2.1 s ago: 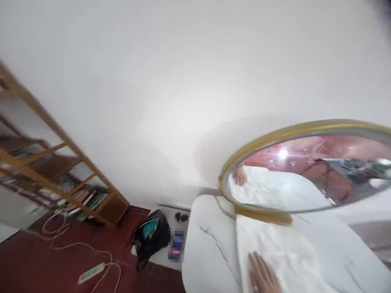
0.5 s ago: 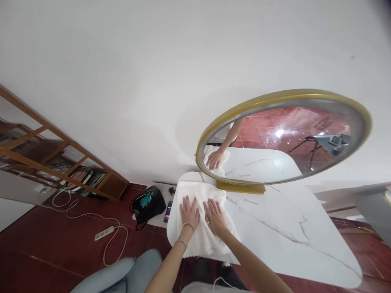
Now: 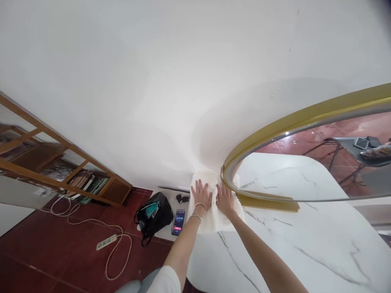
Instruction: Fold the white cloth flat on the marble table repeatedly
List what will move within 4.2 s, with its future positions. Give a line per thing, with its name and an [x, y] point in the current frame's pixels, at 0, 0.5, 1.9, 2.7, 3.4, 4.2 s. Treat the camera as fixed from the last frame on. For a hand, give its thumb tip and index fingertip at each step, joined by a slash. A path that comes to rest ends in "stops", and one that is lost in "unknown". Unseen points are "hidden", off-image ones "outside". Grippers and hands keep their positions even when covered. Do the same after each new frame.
white cloth with scalloped edges: [214, 202] [217, 248] [332, 228] [337, 251] [244, 247] [272, 255]
left hand: [211, 193]/[207, 184] [211, 241]/[209, 226] [328, 219]/[320, 205] [330, 264]/[330, 243] [237, 249]/[234, 237] [262, 248]/[257, 232]
right hand: [219, 195]/[218, 185] [224, 247]/[216, 231] [340, 225]/[330, 210] unknown

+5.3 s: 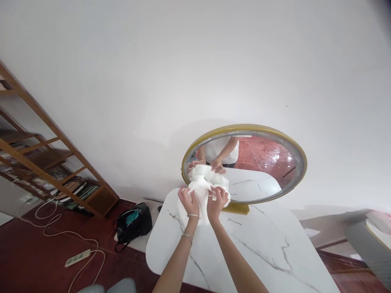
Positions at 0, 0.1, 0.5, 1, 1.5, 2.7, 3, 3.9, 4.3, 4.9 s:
white cloth with scalloped edges: [202, 198] [202, 180] [201, 179] [203, 172] [227, 151] [270, 186] [248, 197] [246, 163] [214, 181] [207, 201]
left hand: [190, 192]/[190, 191] [190, 183]/[189, 182] [190, 169]/[190, 167] [193, 163]/[182, 154] [224, 135]/[223, 124] unknown
right hand: [213, 193]/[210, 189] [213, 184]/[211, 181] [208, 173]/[205, 167] [201, 169]/[204, 159] [232, 145]/[241, 133] [280, 187]/[298, 183] [261, 196]/[275, 192] [251, 165]/[256, 154] [212, 183]/[209, 175] [203, 203]/[200, 203]

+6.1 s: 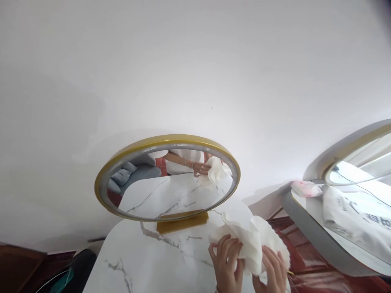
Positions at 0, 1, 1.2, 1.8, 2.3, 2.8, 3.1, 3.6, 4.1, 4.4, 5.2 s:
white cloth with scalloped edges: [249, 246] [235, 234] [238, 237] [246, 255] [237, 238] [238, 265] [208, 271] [201, 289] [239, 279] [208, 274] [136, 263]
left hand: [236, 256]/[241, 246] [225, 219]/[221, 205] [232, 227]/[227, 212] [243, 257]/[237, 236] [233, 228]/[225, 211] [237, 275]/[229, 248] [201, 265]/[197, 243] [192, 292]/[192, 269] outside/[238, 267] [210, 292]/[203, 259] [132, 260]/[135, 240]
right hand: [255, 267]/[256, 255] [230, 215]/[229, 204] [237, 225]/[236, 213] [248, 254]/[248, 241] [233, 221]/[234, 209] [237, 265]/[239, 246] [205, 257]/[206, 239] outside/[193, 276] [242, 280]/[236, 259] [208, 271]/[201, 254] [141, 248]/[135, 237]

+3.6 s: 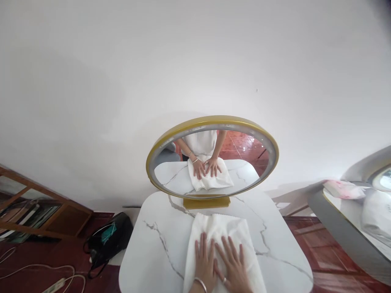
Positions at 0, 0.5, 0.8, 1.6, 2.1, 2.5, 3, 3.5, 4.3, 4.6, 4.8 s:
white cloth with scalloped edges: [221, 256] [259, 256] [229, 247] [166, 226] [157, 238] [162, 263] [203, 250] [174, 243] [203, 239] [193, 236] [176, 204]
left hand: [212, 258]/[214, 240] [267, 283]/[259, 246] [230, 261]/[225, 234] [162, 224]/[164, 209] [152, 236]/[153, 221] [159, 275]/[158, 254] [200, 263]/[201, 239] [164, 234]/[169, 223] [194, 216]/[194, 211] [181, 216]/[182, 215] [161, 207]/[159, 203]
right hand: [217, 265]/[215, 245] [261, 258]/[256, 240] [227, 244]/[222, 230] [168, 217]/[164, 207] [158, 228]/[153, 218] [165, 263]/[156, 252] [204, 255]/[202, 239] [176, 233]/[169, 222] [213, 218]/[216, 211] [202, 217]/[198, 213] [186, 204]/[181, 202]

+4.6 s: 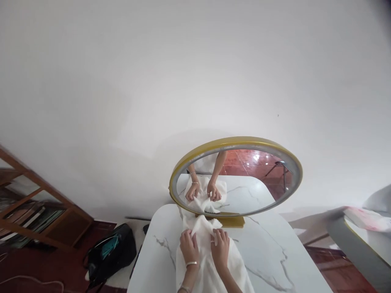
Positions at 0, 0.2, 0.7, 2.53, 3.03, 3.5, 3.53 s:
white cloth with scalloped edges: [206, 256] [194, 218] [192, 193] [265, 163] [265, 200] stops
left hand: [193, 232]/[194, 230] [178, 219]/[176, 215] [176, 196]/[169, 190] [317, 174]/[317, 165] [268, 204]/[274, 196] [260, 209]/[272, 207] [261, 208]/[273, 205]
right hand: [216, 235]/[211, 230] [205, 219]/[200, 217] [187, 201]/[186, 191] unknown

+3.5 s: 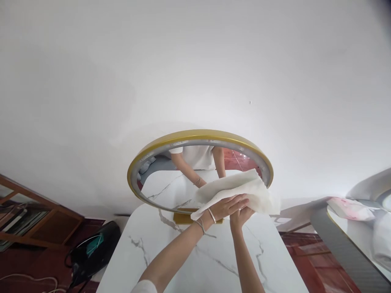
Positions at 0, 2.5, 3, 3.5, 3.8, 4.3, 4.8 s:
white cloth with scalloped edges: [241, 195] [198, 192] [203, 187] [207, 204] [240, 242] outside [246, 282]
left hand: [235, 207]/[248, 204] [190, 198]/[191, 187] [188, 184]/[187, 175] [192, 208]/[196, 207] [235, 245]/[246, 262] [259, 288]/[254, 292] [228, 228]/[226, 227]

